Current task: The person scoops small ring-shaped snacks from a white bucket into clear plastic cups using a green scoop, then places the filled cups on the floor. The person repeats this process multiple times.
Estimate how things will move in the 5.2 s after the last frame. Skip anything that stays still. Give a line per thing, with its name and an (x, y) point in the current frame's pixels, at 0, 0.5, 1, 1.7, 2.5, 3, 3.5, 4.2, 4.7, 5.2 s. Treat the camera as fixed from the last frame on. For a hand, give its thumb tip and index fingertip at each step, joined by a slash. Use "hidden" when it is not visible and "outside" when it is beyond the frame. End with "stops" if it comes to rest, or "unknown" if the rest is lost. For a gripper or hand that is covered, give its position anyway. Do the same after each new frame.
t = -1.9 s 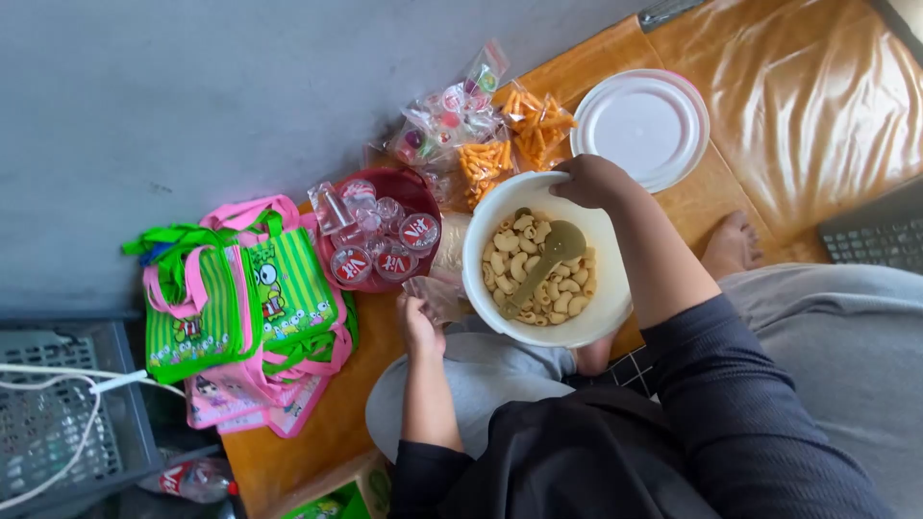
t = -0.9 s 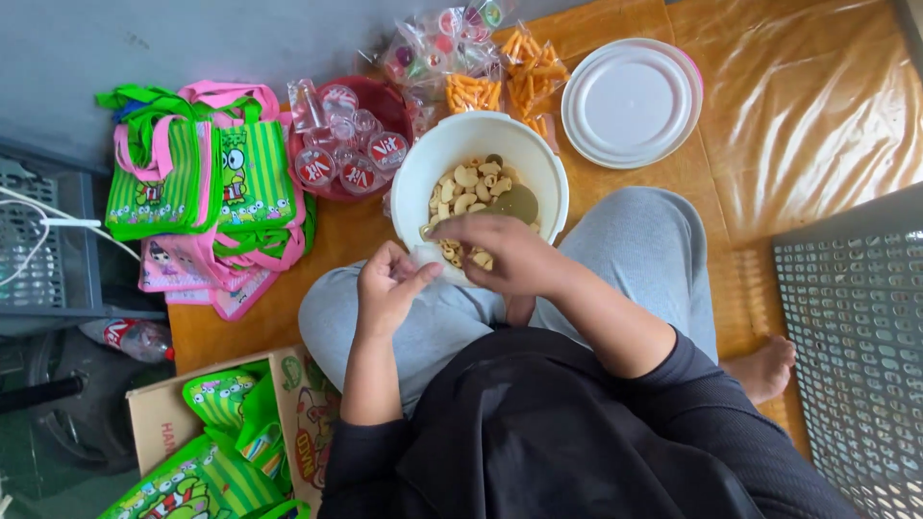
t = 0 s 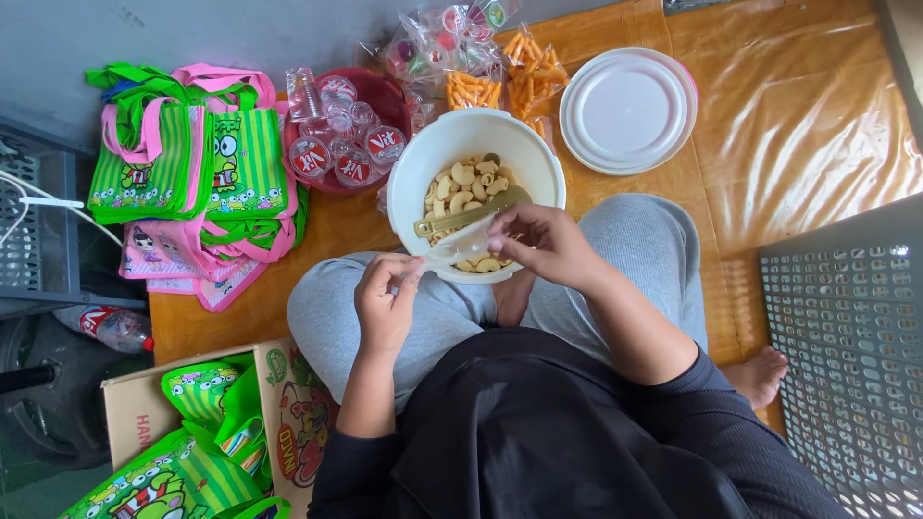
white snack bucket: (476, 193) (476, 193) (476, 193) (476, 193) (476, 193) (457, 202) (523, 201) (503, 208) (479, 185) (479, 185)
clear plastic bag: (460, 247) (440, 294) (463, 280) (469, 238) (640, 111) hidden hidden hidden hidden hidden
clear plastic bag: hidden hidden hidden hidden hidden hidden hidden (385, 189) (424, 236) (442, 274)
left hand: (422, 264)/(420, 269) (452, 326)/(424, 239) (436, 288)/(482, 307) (420, 264)/(428, 248) (376, 249)/(373, 241) (384, 220)/(373, 205) (417, 217)/(404, 203) (362, 170)/(375, 174) (410, 242)/(412, 212) (441, 268)/(432, 275)
right hand: (491, 247)/(491, 233) (482, 286)/(474, 291) (475, 254)/(472, 280) (506, 216)/(501, 211) (680, 141)/(688, 137) (799, 60)/(797, 52) (563, 143)/(543, 127) (549, 166)/(540, 154) (436, 243)/(435, 172) (448, 272)/(460, 248)

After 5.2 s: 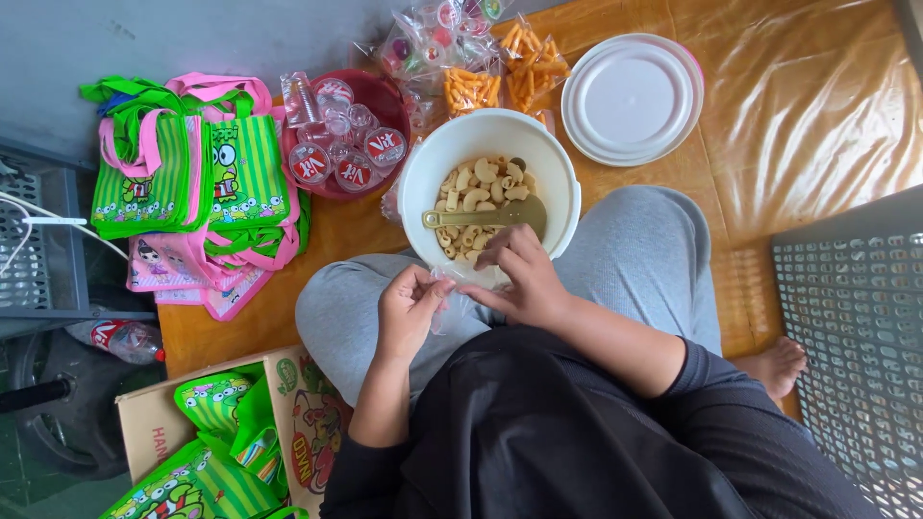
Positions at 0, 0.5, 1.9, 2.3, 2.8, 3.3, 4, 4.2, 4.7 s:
clear plastic bag: (454, 288) (485, 304) (489, 302) (490, 260) (494, 358) (445, 321) (358, 275) (411, 205) (429, 206)
long olive-green scoop: (490, 218) (490, 218) (490, 218) (490, 218) (490, 218) (470, 219) (490, 161) (478, 185) (525, 241)
left hand: (452, 281)/(443, 288) (488, 304)/(484, 298) (451, 286)/(444, 292) (440, 285)/(434, 277) (452, 423)/(480, 300) (462, 348)/(451, 292) (405, 298)/(334, 219) (453, 228)/(377, 165) (457, 210)/(406, 174)
right hand: (461, 289)/(473, 264) (484, 312)/(491, 300) (521, 279)/(517, 276) (549, 243)/(557, 218) (517, 364)/(513, 364) (462, 237)/(455, 190) (505, 182)/(503, 178) (481, 221)/(485, 218) (552, 236)/(544, 232)

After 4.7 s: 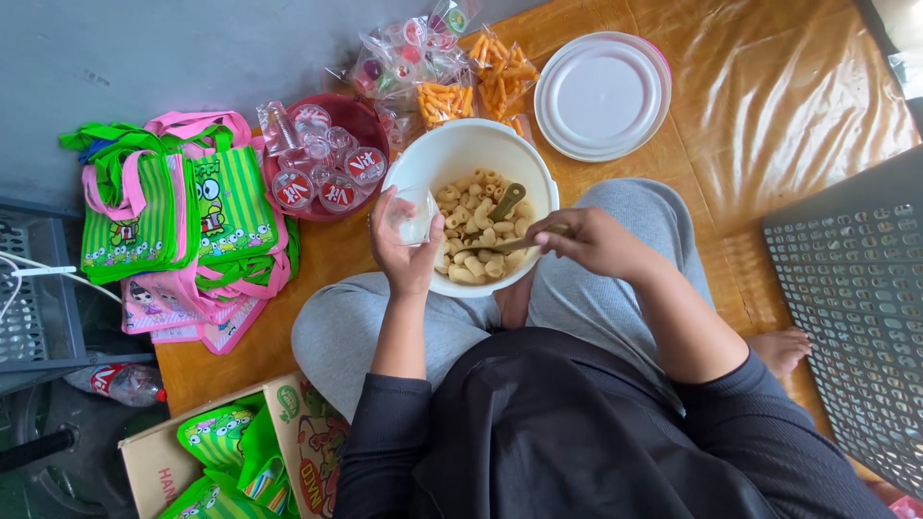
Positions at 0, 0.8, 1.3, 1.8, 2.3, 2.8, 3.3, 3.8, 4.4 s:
long olive-green scoop: (512, 242) (546, 192) (550, 169) (518, 184) (497, 183) (496, 236) (507, 232) (549, 176) (520, 171)
left hand: (441, 218)/(387, 189) (439, 220)/(386, 188) (454, 222)/(405, 177) (457, 225)/(411, 179) (454, 222)/(407, 180) (434, 218)/(386, 188) (432, 218)/(382, 188) (436, 219)/(386, 186) (444, 221)/(397, 183)
right hand: (536, 235)/(529, 232) (619, 165)/(600, 172) (657, 162)/(628, 165) (623, 189)/(594, 193) (596, 221)/(572, 216) (524, 229)/(522, 220) (554, 186)/(551, 193) (631, 152)/(619, 156) (620, 178)/(606, 178)

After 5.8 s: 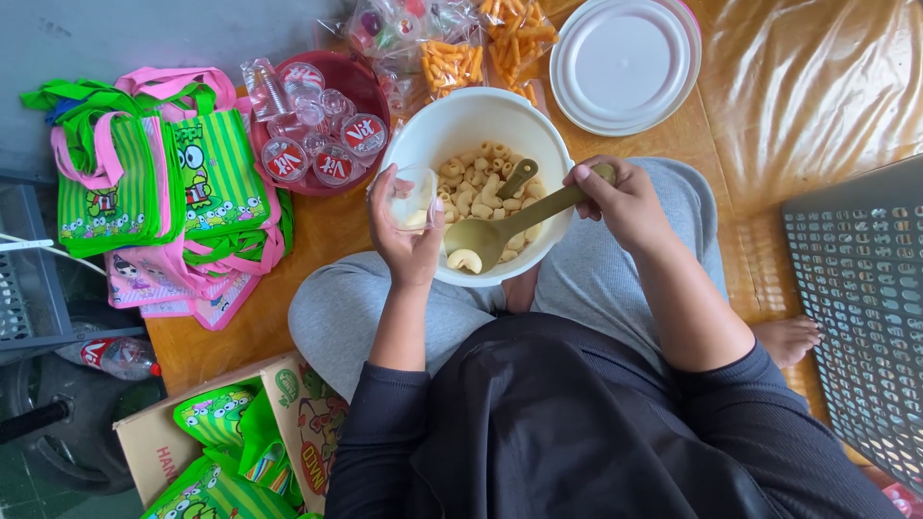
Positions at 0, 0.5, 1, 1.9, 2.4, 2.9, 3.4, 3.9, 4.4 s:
clear plastic bag: (412, 199) (425, 199) (435, 193) (444, 242) (452, 239) (460, 254) (457, 250) (461, 249) (463, 255)
long olive-green scoop: (519, 221) (558, 154) (540, 216) (573, 196) (548, 213) (525, 258) (550, 246) (597, 187) (568, 233)
left hand: (439, 204)/(390, 169) (450, 209)/(402, 167) (455, 202)/(414, 166) (470, 244)/(425, 211) (479, 246)/(434, 211) (483, 256)/(441, 221) (480, 256)/(438, 219) (486, 254)/(442, 216) (492, 259)/(447, 217)
right hand: (571, 170)/(566, 179) (656, 187)/(634, 181) (564, 214)/(563, 206) (665, 152)/(642, 165) (683, 234)/(649, 226) (553, 251)/(551, 241) (604, 187)/(596, 198) (717, 168)/(686, 178) (599, 251)/(606, 234)

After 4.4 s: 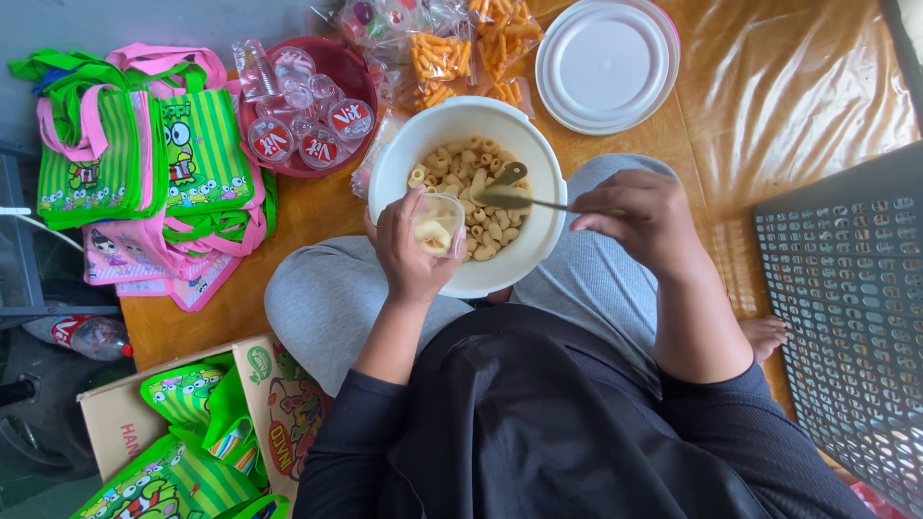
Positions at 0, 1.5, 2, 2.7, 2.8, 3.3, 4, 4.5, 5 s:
long olive-green scoop: (537, 203) (492, 242) (518, 237) (513, 207) (521, 193) (472, 251) (522, 237) (555, 171) (514, 202)
right hand: (565, 220)/(573, 206) (505, 241)/(507, 235) (543, 215)/(545, 218) (624, 262)/(599, 253) (622, 257)/(599, 246) (490, 269)/(495, 264) (582, 180)/(574, 200) (675, 171)/(642, 185) (570, 196)/(563, 198)

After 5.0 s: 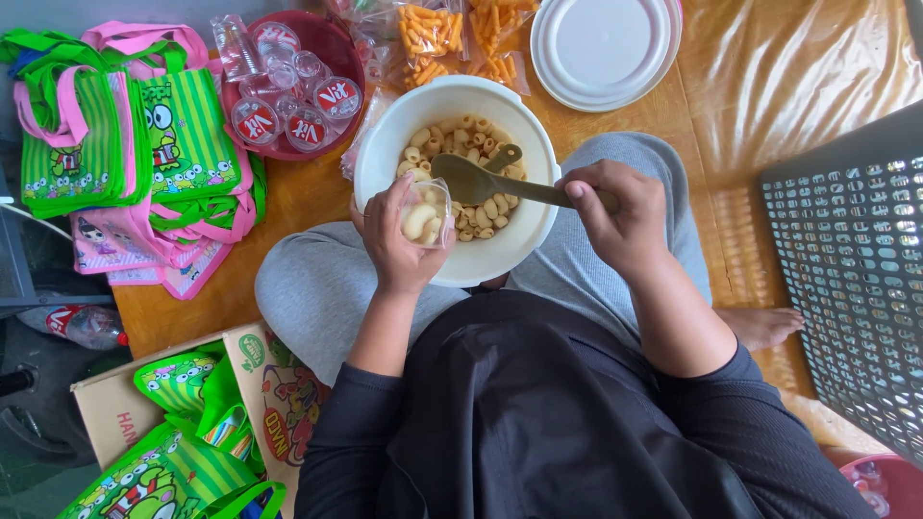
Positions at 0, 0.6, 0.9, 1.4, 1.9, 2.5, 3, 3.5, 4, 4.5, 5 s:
clear plastic bag: (425, 215) (428, 208) (429, 207) (425, 208) (425, 208) (432, 213) (442, 213) (432, 207) (433, 205) (437, 209) (419, 197)
long olive-green scoop: (508, 185) (512, 204) (512, 204) (512, 204) (512, 204) (507, 205) (513, 221) (559, 183) (531, 166) (503, 221) (514, 213)
left hand: (456, 221)/(409, 176) (455, 217)/(413, 175) (453, 215)/(415, 174) (451, 215)/(414, 176) (450, 218)/(412, 176) (458, 219)/(419, 177) (470, 221)/(432, 176) (462, 215)/(421, 169) (463, 215)/(418, 169) (435, 199)/(429, 169) (459, 205)/(393, 159)
right hand: (565, 177)/(559, 179) (507, 396)/(482, 382) (604, 387)/(579, 410) (720, 493)/(606, 506) (647, 443)/(570, 392) (525, 235)/(528, 228) (533, 211)/(530, 208) (648, 132)/(624, 150) (622, 242)/(613, 219) (514, 238)/(515, 231) (566, 162)/(561, 173)

